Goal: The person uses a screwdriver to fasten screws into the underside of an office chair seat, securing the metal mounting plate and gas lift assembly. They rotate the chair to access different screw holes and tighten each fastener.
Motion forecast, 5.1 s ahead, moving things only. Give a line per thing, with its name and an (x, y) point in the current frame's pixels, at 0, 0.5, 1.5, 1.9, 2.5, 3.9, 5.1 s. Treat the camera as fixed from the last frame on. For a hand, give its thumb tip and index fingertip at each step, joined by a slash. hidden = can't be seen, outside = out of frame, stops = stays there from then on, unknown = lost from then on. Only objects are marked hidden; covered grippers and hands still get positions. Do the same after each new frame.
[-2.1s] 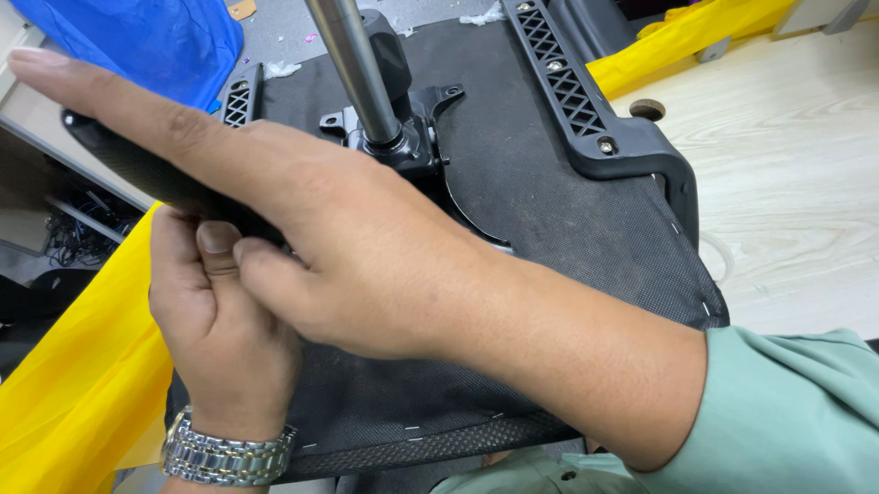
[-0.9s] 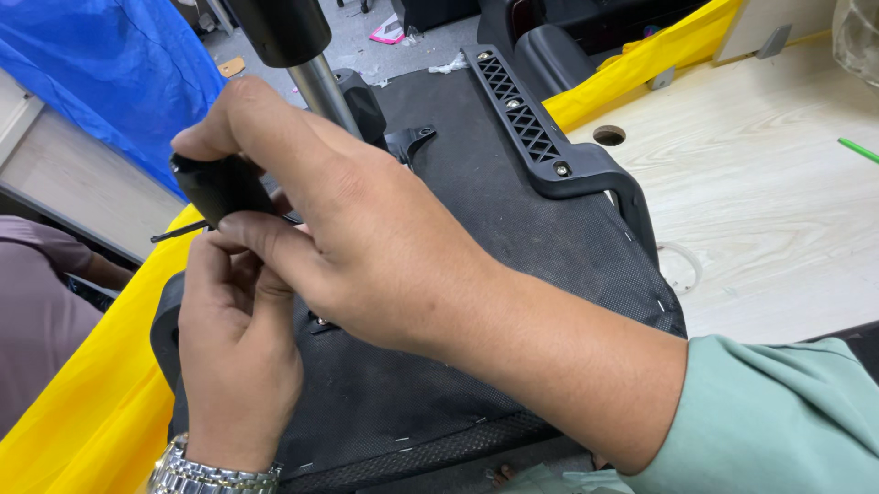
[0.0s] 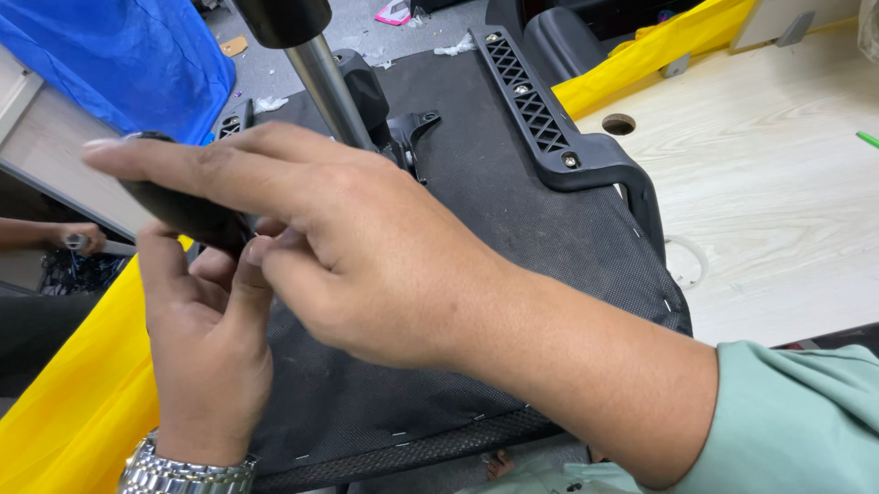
black-handled screwdriver: (227, 231) (237, 227) (221, 245) (200, 241) (206, 241) (197, 220) (213, 237)
left hand: (256, 235)/(227, 197) (276, 231)/(261, 200) (251, 245)/(220, 218) (237, 248)/(197, 211) (236, 247)/(210, 220) (229, 226)/(221, 202) (208, 234)/(195, 222)
right hand: (283, 253)/(122, 158) (333, 263)/(195, 188) (316, 287)/(171, 172) (309, 298)/(148, 181) (297, 299)/(140, 177) (255, 260)/(85, 142) (260, 219)/(102, 141)

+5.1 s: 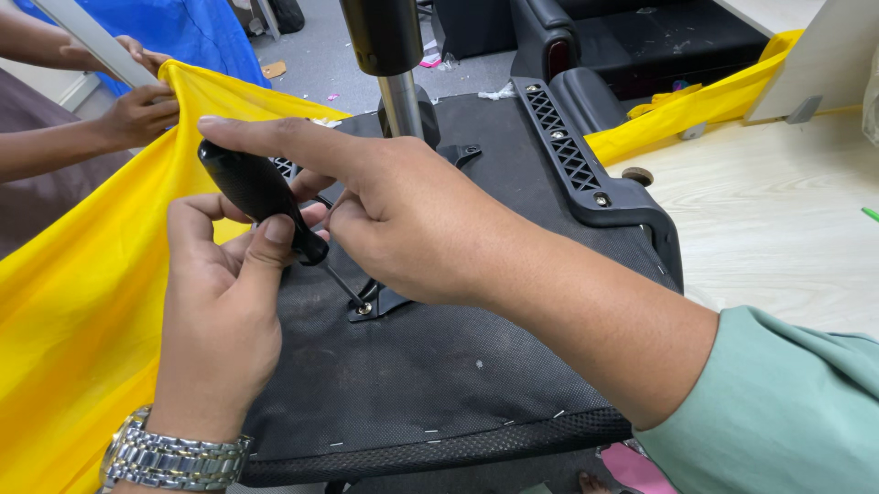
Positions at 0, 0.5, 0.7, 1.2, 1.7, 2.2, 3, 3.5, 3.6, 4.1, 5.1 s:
black-handled screwdriver: (288, 220) (291, 213) (293, 212) (285, 220) (291, 207) (282, 214) (300, 226) (363, 175) (414, 137) (643, 173) (668, 216)
small silver screw: (364, 309) (369, 306) (373, 306) (374, 310) (368, 309) (366, 310) (355, 320) hidden hidden hidden (408, 310)
left hand: (283, 217)/(269, 207) (289, 213)/(299, 202) (309, 219)/(265, 175) (323, 222)/(295, 176) (302, 217)/(253, 165) (303, 213)/(292, 168) (306, 203)/(280, 180) (388, 267)/(364, 217) (413, 312)/(389, 254) (394, 308)/(360, 251) (408, 350)/(371, 316)
right hand: (332, 208)/(226, 126) (340, 226)/(218, 129) (332, 231)/(206, 134) (291, 197)/(236, 121) (269, 176)/(252, 119) (265, 184)/(206, 136) (266, 198)/(207, 97) (304, 120)/(326, 93) (346, 69)/(362, 43) (568, 170)/(566, 135) (587, 232)/(609, 206)

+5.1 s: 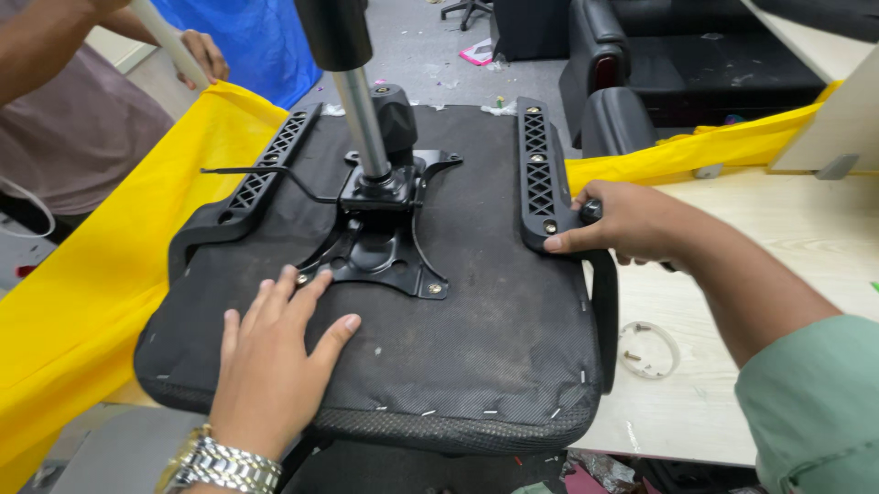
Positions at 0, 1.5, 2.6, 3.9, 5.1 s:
black-handled screwdriver: (632, 240) (583, 158) (669, 229) (660, 277) (546, 238)
black office chair: (379, 231) (364, 247) (376, 219) (367, 201) (365, 220)
left hand: (348, 324)/(324, 288) (198, 355)/(169, 357) (226, 218)/(218, 248) (254, 158)/(226, 147) (416, 231)/(418, 212)
right hand: (546, 244)/(581, 222) (528, 149)/(535, 127) (609, 207)/(629, 219) (588, 276)/(621, 286) (499, 241)/(495, 189)

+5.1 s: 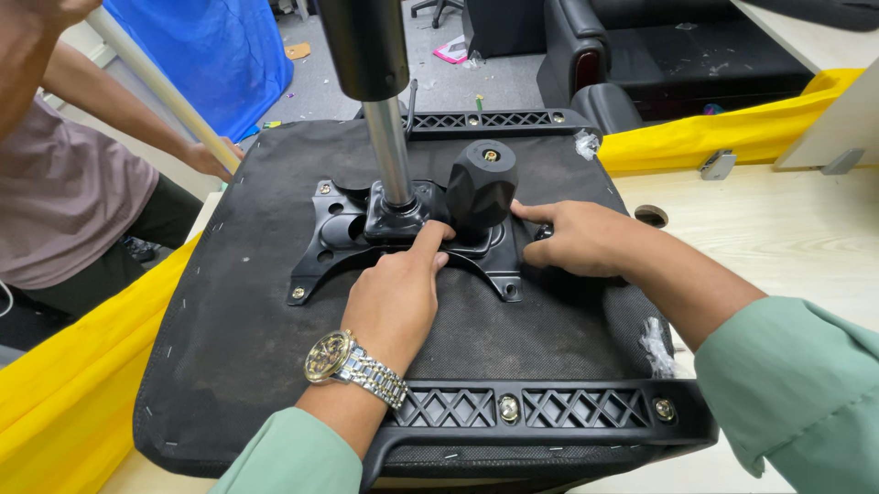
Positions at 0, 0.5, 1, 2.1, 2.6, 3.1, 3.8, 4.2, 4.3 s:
black-handled screwdriver: (577, 254) (574, 246) (576, 253) (574, 239) (577, 231) (577, 238) (559, 237) stops
left hand: (445, 258)/(444, 236) (458, 225)/(442, 172) (502, 188)/(457, 143) (507, 175)/(467, 132) (499, 162)/(458, 121) (516, 176)/(475, 119) (500, 171)/(459, 123) (502, 178)/(465, 122) (504, 180)/(469, 118)
right hand: (529, 260)/(515, 204) (518, 253)/(502, 211) (519, 262)/(498, 224) (519, 244)/(505, 201) (516, 231)/(495, 199) (519, 241)/(504, 195) (511, 241)/(498, 195) (514, 240)/(506, 192) (514, 240)/(506, 189)

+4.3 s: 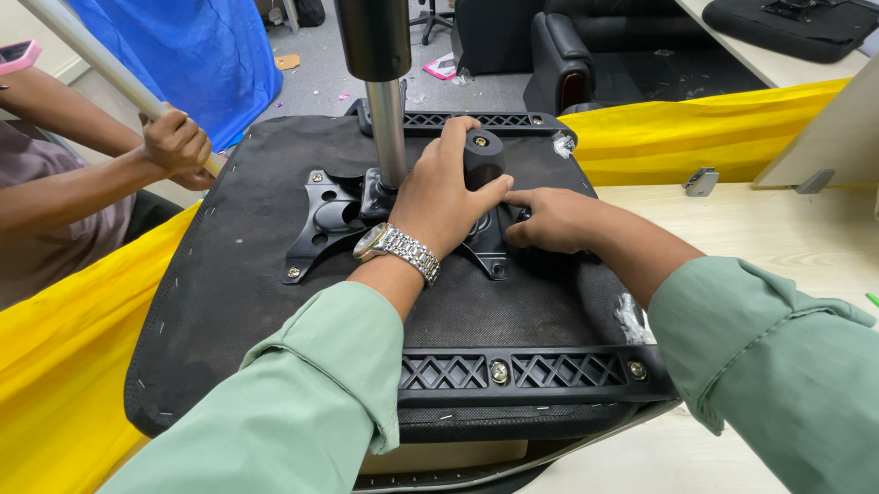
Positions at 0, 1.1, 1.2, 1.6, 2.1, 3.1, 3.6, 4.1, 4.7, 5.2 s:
black-handled screwdriver: (556, 240) (507, 261) (506, 274) (506, 240) (532, 261) (559, 312) (559, 312) (559, 312) (570, 305) (605, 190)
small silver screw: hidden hidden hidden hidden hidden (504, 265) (508, 284) (514, 276) stops
left hand: (504, 182)/(473, 123) (450, 265)/(468, 247) (498, 274)/(500, 245) (545, 296)/(544, 282) (533, 307)/(544, 284) (497, 293)/(493, 270) (505, 290)/(496, 271) (505, 287)/(501, 266) (491, 279)/(509, 272) (494, 278)/(509, 270)
right hand: (509, 242)/(502, 194) (531, 313)/(494, 323) (555, 266)/(523, 263) (661, 356)/(651, 356) (635, 379)/(635, 379) (514, 259)/(516, 248) (518, 282)/(524, 268) (534, 277)/(523, 265) (574, 306)/(530, 284) (598, 178)/(595, 108)

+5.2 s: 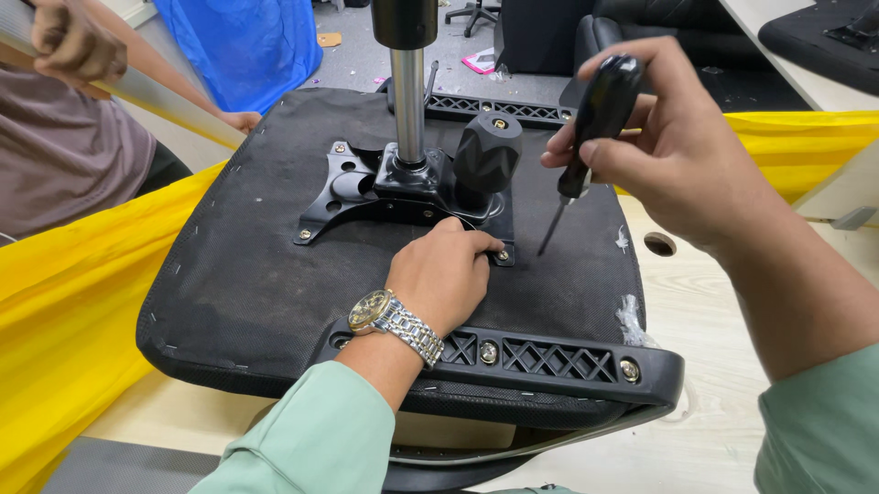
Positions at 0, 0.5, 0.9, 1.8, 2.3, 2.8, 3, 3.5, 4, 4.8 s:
black-handled screwdriver: (582, 158) (552, 154) (534, 164) (545, 162) (570, 171) (556, 166) (553, 166) (567, 166) (551, 164) (562, 156)
small silver screw: (504, 255) (504, 254) (504, 255) (510, 254) (522, 258) (520, 253) stops
left hand: (482, 255)/(498, 250) (483, 254)/(498, 246) (486, 255)/(498, 246) (496, 259)/(500, 247) (507, 269)/(506, 246) (509, 268)/(509, 248) (511, 266)/(510, 247) (513, 267)/(514, 248) (517, 272)/(513, 251) (504, 274)/(511, 254)
right hand: (586, 159)/(591, 90) (562, 141)/(572, 68) (535, 157)/(549, 87) (533, 94)/(542, 80) (552, 110)/(551, 95) (550, 106)/(551, 99) (563, 93)/(543, 84) (576, 98)/(568, 89) (526, 109)/(552, 90) (598, 126)/(554, 74)

